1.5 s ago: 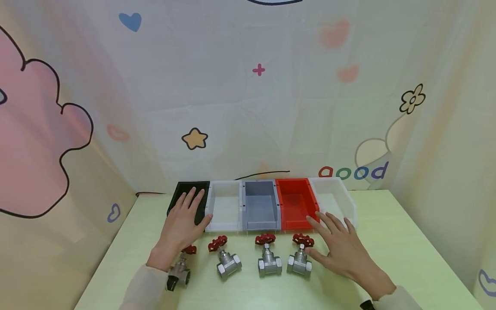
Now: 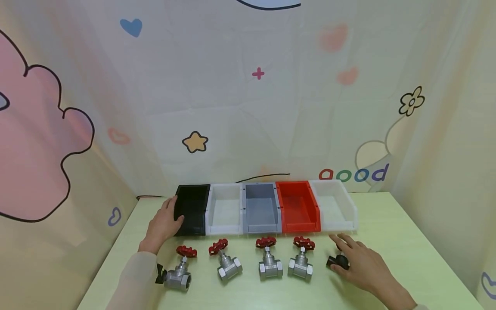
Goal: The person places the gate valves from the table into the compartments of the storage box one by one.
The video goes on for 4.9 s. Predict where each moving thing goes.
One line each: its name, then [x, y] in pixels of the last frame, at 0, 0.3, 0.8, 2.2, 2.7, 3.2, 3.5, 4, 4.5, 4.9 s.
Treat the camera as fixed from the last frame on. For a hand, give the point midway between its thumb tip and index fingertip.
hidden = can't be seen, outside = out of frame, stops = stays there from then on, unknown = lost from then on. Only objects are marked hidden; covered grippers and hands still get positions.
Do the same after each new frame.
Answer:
black gate valve with red handwheel: [341, 258] [341, 258] [341, 258] [341, 258] [340, 257] [341, 257] [340, 254] [342, 246] [342, 240] [344, 232]
right hand: [327, 245] [329, 247] [333, 249] [327, 257] [328, 257] [328, 258] [328, 255] [330, 248] [332, 242] [333, 233]

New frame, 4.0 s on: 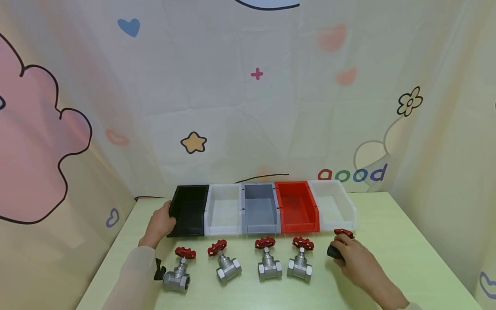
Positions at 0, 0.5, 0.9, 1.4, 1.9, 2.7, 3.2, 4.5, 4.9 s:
black gate valve with red handwheel: [341, 246] [342, 240] [344, 232] [344, 225] [343, 216] [340, 200] [336, 196] [332, 201] [332, 204]
right hand: [329, 248] [331, 242] [332, 233] [334, 227] [335, 218] [332, 203] [329, 199] [325, 204] [325, 206]

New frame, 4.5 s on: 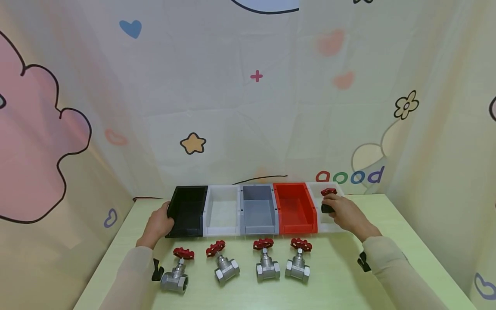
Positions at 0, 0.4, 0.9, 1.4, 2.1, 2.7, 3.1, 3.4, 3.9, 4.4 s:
black gate valve with red handwheel: [330, 202] [330, 206] [329, 206] [328, 208] stops

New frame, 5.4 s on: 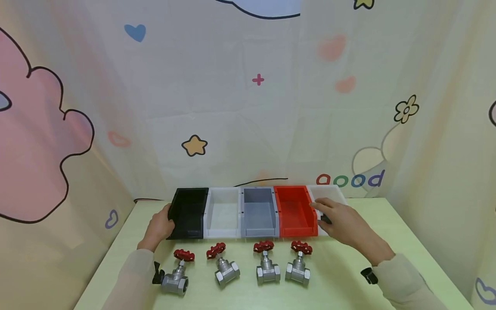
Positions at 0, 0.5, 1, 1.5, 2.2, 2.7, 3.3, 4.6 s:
right hand: [312, 212] [308, 226] [304, 234] [297, 242] [292, 258] [289, 264] stops

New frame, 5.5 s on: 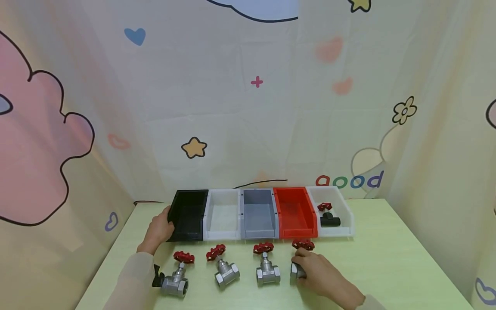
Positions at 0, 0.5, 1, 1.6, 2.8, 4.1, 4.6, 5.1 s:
silver gate valve with red handwheel: [302, 262] [305, 255] [306, 247] [306, 238] [304, 217] [301, 206] [299, 208] [297, 210]
right hand: [294, 264] [297, 256] [299, 250] [300, 243] [298, 221] [296, 210] [293, 211] [291, 212]

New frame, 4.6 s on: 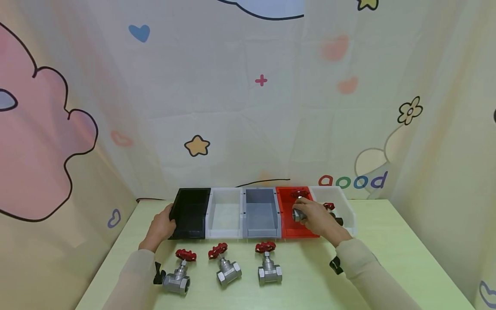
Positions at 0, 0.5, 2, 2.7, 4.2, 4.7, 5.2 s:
silver gate valve with red handwheel: [301, 208] [300, 209] [296, 214] stops
right hand: [295, 211] [294, 212] [291, 215] [291, 214] [292, 208] [289, 211] [283, 219]

